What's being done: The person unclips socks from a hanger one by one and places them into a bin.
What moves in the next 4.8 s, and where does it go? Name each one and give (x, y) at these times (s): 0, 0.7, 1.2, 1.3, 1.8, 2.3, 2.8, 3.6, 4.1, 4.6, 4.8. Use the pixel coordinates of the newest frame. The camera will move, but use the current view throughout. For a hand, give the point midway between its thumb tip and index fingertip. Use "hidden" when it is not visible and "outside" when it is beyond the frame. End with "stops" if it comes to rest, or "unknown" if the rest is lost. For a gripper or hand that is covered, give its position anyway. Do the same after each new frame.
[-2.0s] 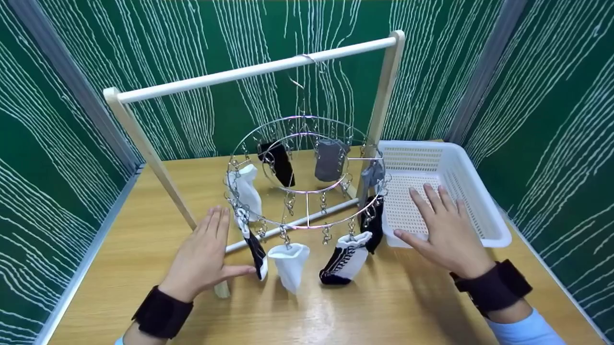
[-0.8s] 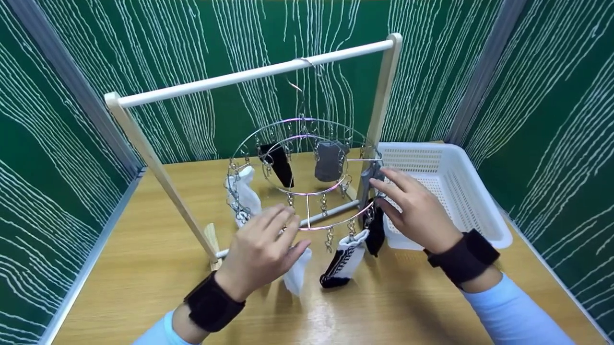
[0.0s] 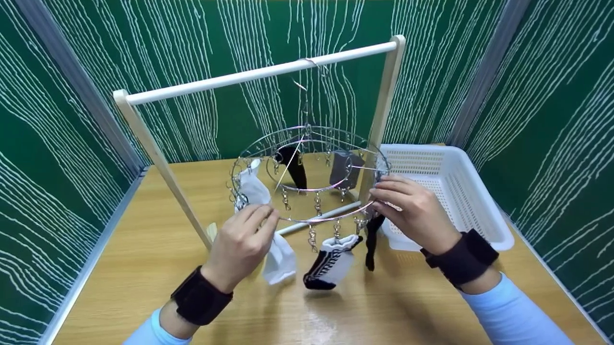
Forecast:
black and white checkered sock: (331, 265) (331, 265) (331, 265) (331, 265) (331, 265) (331, 265) (331, 265) (331, 265) (315, 261) stops
left hand: (287, 212) (278, 211) (323, 237) (325, 235) (335, 226) (336, 231) (337, 227) stops
right hand: (384, 198) (372, 200) (371, 202) (371, 201) (370, 201) (371, 203) (373, 214) (343, 251) (338, 244) (338, 252) (338, 255)

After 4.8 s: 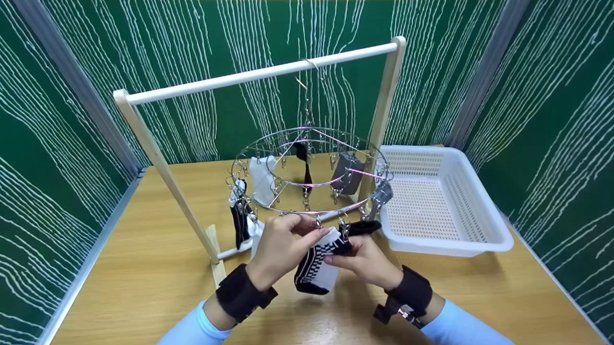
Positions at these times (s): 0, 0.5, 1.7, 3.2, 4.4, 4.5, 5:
black and white checkered sock: (319, 264) (321, 265) (346, 274) (424, 187) (421, 203) (419, 207) (415, 223)
right hand: (338, 256) (338, 259) (366, 273) (441, 178) (427, 191) (424, 195) (415, 213)

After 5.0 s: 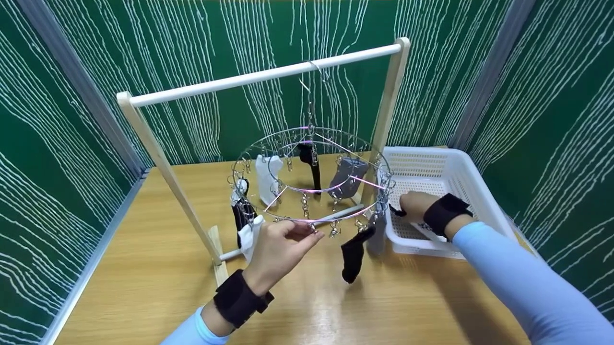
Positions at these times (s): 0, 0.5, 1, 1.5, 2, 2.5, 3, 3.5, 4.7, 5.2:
left hand: (331, 230) (331, 229) (327, 229) (320, 227) (312, 225) (301, 232) (293, 229) (324, 239) (338, 234) (339, 232)
right hand: (419, 215) (419, 223) (410, 190) (408, 172) (390, 192) (386, 200) (386, 202) (383, 203) (383, 203) (390, 200)

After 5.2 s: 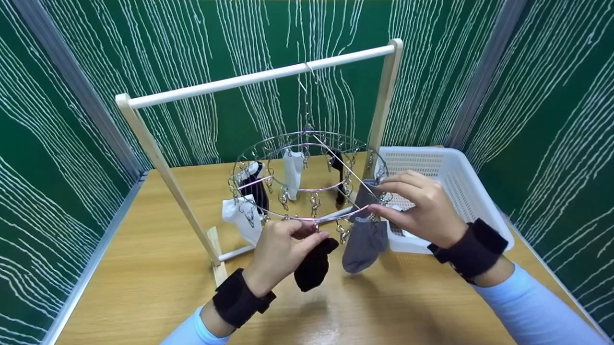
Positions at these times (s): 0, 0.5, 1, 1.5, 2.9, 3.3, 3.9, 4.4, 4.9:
black sock: (314, 265) (314, 265) (314, 265) (315, 261) (321, 273) (333, 278) (377, 238) (411, 198) (426, 178)
left hand: (335, 230) (334, 228) (334, 226) (334, 226) (327, 231) (325, 230) (319, 227) stops
right hand: (385, 198) (379, 227) (356, 250) (340, 256) (338, 268) (351, 272) (396, 228) (427, 187) (441, 169)

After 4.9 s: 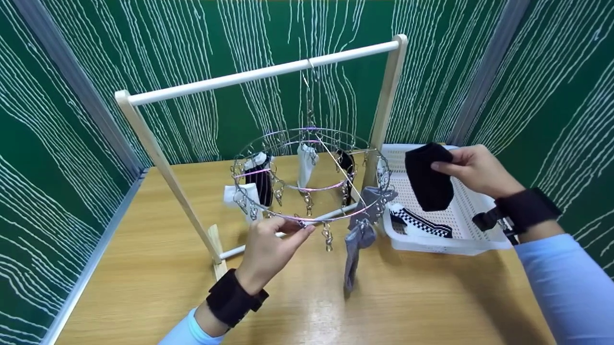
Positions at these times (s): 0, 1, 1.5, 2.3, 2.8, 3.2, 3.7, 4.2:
black sock: (429, 176) (429, 197) (416, 213) (420, 223) stops
right hand: (444, 167) (429, 183) (418, 207) (412, 216) (413, 194) (412, 182) (403, 178) (392, 191)

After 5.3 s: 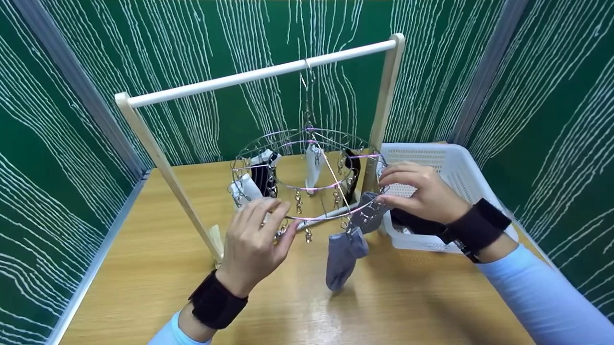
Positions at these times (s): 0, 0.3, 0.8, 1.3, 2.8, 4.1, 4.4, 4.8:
gray sock: (342, 258) (342, 258) (342, 258) (342, 258) (342, 258) (316, 258) stops
left hand: (306, 211) (301, 214) (301, 216) (326, 233) (329, 227) (331, 224) (329, 225) (325, 228)
right hand: (391, 192) (389, 194) (381, 199) (373, 200) (371, 215) (332, 251) (335, 253) (336, 256)

